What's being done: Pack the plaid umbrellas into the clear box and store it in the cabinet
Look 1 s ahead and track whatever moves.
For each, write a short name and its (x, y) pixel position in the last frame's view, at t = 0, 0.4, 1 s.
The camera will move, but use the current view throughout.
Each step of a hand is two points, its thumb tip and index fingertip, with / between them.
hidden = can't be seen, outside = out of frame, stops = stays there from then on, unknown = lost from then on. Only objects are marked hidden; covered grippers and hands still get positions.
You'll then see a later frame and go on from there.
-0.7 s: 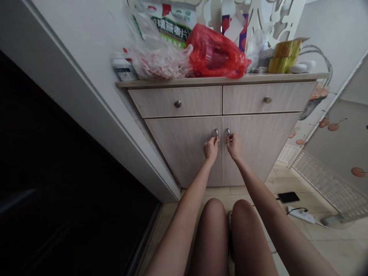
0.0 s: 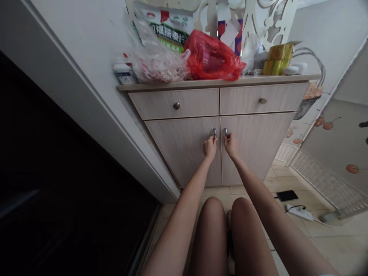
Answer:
right hand: (225, 136)/(226, 137) (229, 144)/(229, 145) (228, 142)/(228, 143)

